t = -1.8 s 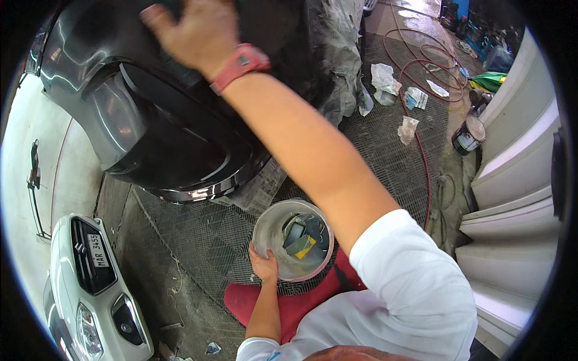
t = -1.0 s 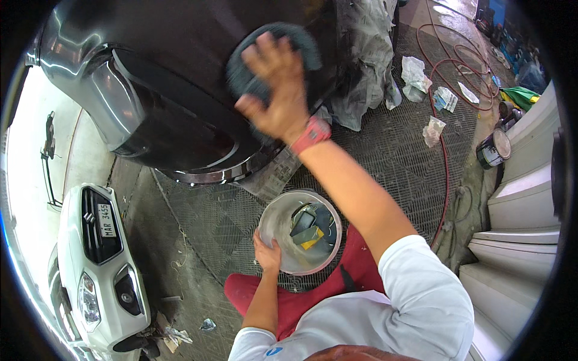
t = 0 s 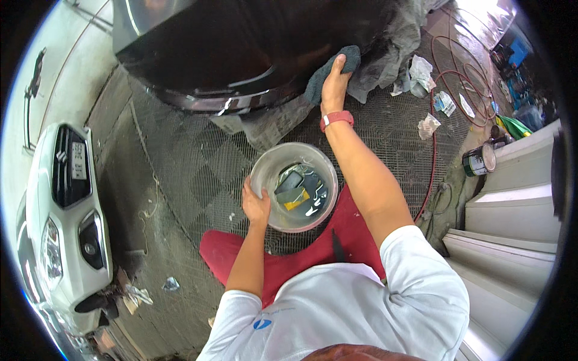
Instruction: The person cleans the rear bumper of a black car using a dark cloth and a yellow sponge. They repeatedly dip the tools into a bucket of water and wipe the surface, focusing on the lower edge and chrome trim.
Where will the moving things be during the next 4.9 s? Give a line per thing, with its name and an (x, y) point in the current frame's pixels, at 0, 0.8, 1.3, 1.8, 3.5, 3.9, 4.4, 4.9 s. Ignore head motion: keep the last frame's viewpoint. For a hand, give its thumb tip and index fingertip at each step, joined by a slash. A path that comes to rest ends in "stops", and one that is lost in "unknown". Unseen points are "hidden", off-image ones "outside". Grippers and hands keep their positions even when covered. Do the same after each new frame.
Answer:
dark grey cloth: (329, 74) (225, 120) (229, 187) (316, 143) (322, 145) (326, 143) (322, 145) (315, 144)
left hand: (263, 190)/(247, 176) (249, 184)/(241, 178) (208, 187)/(228, 173) (227, 134)/(196, 110) (264, 139)/(237, 107) (235, 133)/(205, 107) (240, 132)/(209, 105) (275, 136)/(243, 102)
right hand: (339, 54)/(353, 56) (208, 130)/(230, 103) (248, 186)/(251, 155) (315, 153)/(322, 135) (321, 155)/(326, 134) (324, 153)/(329, 133) (321, 155)/(327, 135) (314, 156)/(321, 136)

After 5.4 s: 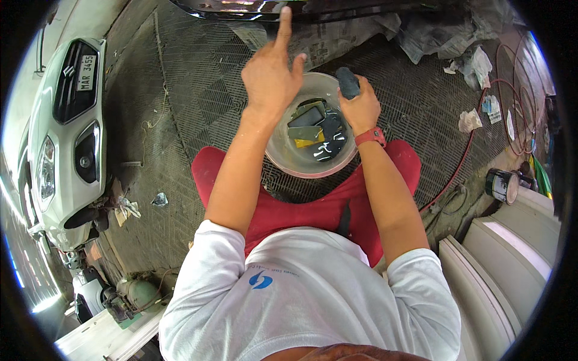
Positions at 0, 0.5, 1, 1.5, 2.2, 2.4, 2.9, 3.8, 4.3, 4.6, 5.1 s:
dark grey cloth: (348, 83) (349, 82) (350, 82) (351, 82) (345, 85) (312, 89) (258, 93) (278, 85) stops
grey sandpaper sheet with yellow backing: hidden hidden hidden hidden hidden hidden hidden hidden (324, 124) (322, 114) (331, 103)
folded grey sandpaper sheet: hidden hidden hidden hidden hidden hidden hidden hidden (303, 116) (281, 104) (282, 125)
left hand: (302, 59)/(281, 10) (287, 52)/(252, 9) (295, 48)/(272, 1) (278, 45)/(251, 3) (282, 94)/(265, 64) (281, 95)/(270, 70) (274, 93)/(266, 77) (282, 100)/(278, 78) (285, 98)/(278, 78) stops
right hand: (339, 91)/(356, 76) (340, 88)/(356, 76) (343, 88)/(359, 77) (347, 88)/(362, 77) (351, 89)/(363, 74) (319, 92)/(336, 72) (322, 107)/(326, 103) (338, 130)/(344, 113) (334, 121)/(334, 113) (331, 109)/(335, 106) (336, 119)/(340, 110)

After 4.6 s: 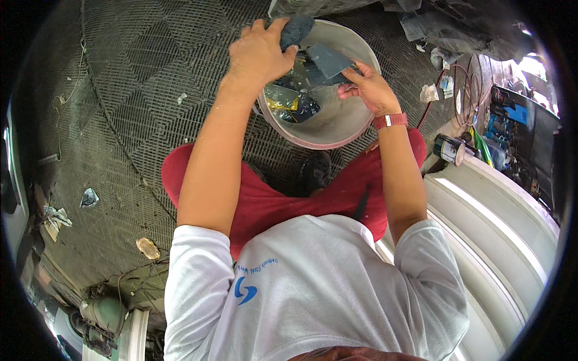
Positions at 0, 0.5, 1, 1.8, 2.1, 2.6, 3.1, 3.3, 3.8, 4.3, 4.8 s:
dark grey cloth: (295, 32) (295, 32) (294, 33) (277, 58) (277, 58) (277, 58) (277, 58) (277, 58) (277, 58) (298, 31) (291, 30)
grey sandpaper sheet with yellow backing: (323, 72) (343, 63) (331, 67) (332, 54) (320, 13) (319, 17) (302, 13) (323, 28) (331, 46) (318, 61) outside
folded grey sandpaper sheet: (329, 60) (345, 93) (340, 95) (344, 90) (343, 78) (330, 93) (330, 93) hidden hidden hidden hidden
black sanding block: (289, 78) (289, 78) (289, 78) (289, 78) (289, 78) (318, 69) (355, 61) (358, 47) (353, 47) (335, 62) hidden
left hand: (292, 46)/(284, 18) (291, 49)/(284, 17) (302, 49)/(299, 15) (322, 34)/(318, 27) (291, 1)/outside (289, 19)/outside (284, 24)/(278, 0) (310, 33)/(308, 13) (320, 43)/(324, 29) (300, 52)/(291, 35) (278, 54)/(278, 21)
right hand: (341, 69)/(337, 65) (352, 83)/(349, 72) (347, 84)/(346, 79) (360, 66)/(351, 63) (349, 80)/(354, 72) (277, 95)/(287, 73) (362, 63)/(365, 41) (363, 52)/(373, 29) (334, 53)/(350, 35) (320, 67)/(318, 50) (365, 3)/outside

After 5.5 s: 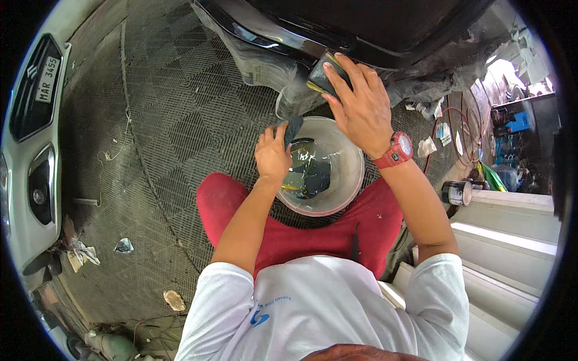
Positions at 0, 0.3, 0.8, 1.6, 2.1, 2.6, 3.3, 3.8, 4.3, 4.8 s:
grey sandpaper sheet with yellow backing: (327, 75) (319, 70) (306, 58) (292, 52) (321, 70) (293, 52) (292, 56) (305, 58) (318, 66) (269, 44)
right hand: (325, 94)/(323, 63) (319, 89)/(315, 58) (313, 85)/(310, 54) (300, 76)/(301, 46) (315, 86)/(315, 56) (297, 77)/(296, 47) (297, 82)/(296, 52) (308, 82)/(307, 51) (313, 87)/(315, 56) (279, 69)/(276, 41)

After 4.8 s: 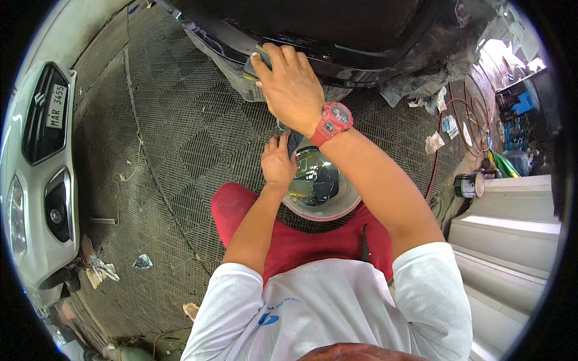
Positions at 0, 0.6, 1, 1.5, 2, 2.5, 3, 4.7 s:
dark grey cloth: (294, 142) (296, 137) (296, 137) (292, 143) (294, 137) (295, 140) (294, 138) (307, 153)
grey sandpaper sheet with yellow backing: (257, 63) (315, 85) (301, 79) (270, 71) (305, 82) (276, 70) (285, 74) (331, 166)
left hand: (292, 153)/(286, 131) (293, 153)/(286, 131) (292, 152)/(286, 129) (292, 154)/(285, 131) (291, 154)/(284, 132) (293, 153)/(285, 131) (291, 154)/(284, 132) (282, 98)/(260, 53)
right hand: (270, 85)/(263, 59) (309, 102)/(308, 75) (302, 99)/(301, 71) (279, 93)/(276, 65) (301, 102)/(299, 74) (283, 94)/(280, 66) (290, 96)/(285, 67) (329, 176)/(330, 158)

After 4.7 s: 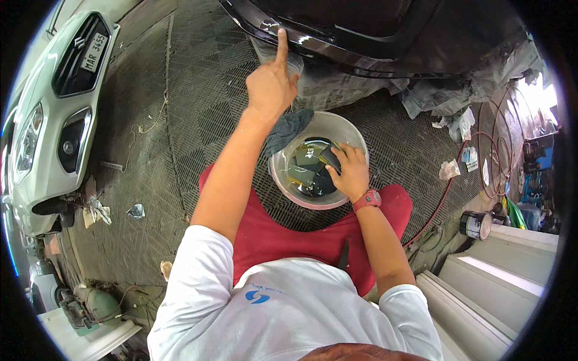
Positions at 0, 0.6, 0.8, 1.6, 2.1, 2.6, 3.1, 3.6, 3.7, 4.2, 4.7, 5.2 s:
grey sandpaper sheet with yellow backing: (332, 159) (330, 158) (331, 157) (333, 155) (332, 151) (312, 141) (280, 41) (282, 42) (307, 59) (282, 42) (298, 51) (285, 46)
left hand: (295, 78)/(278, 31) (320, 93)/(320, 48) (306, 87)/(304, 42) (309, 88)/(310, 45) (310, 83)/(306, 36) (308, 132)/(304, 135) (293, 43)/(273, 26) (299, 45)/(282, 31) (318, 63)/(307, 47) (295, 45)/(279, 31) (311, 55)/(298, 39) (300, 49)/(286, 34)
right hand: (329, 168)/(334, 150) (329, 166)/(335, 148) (329, 165)/(335, 148) (331, 164)/(338, 146) (329, 159)/(339, 142) (321, 145)/(325, 131) (327, 159)/(333, 148) (329, 160)/(335, 155) stops

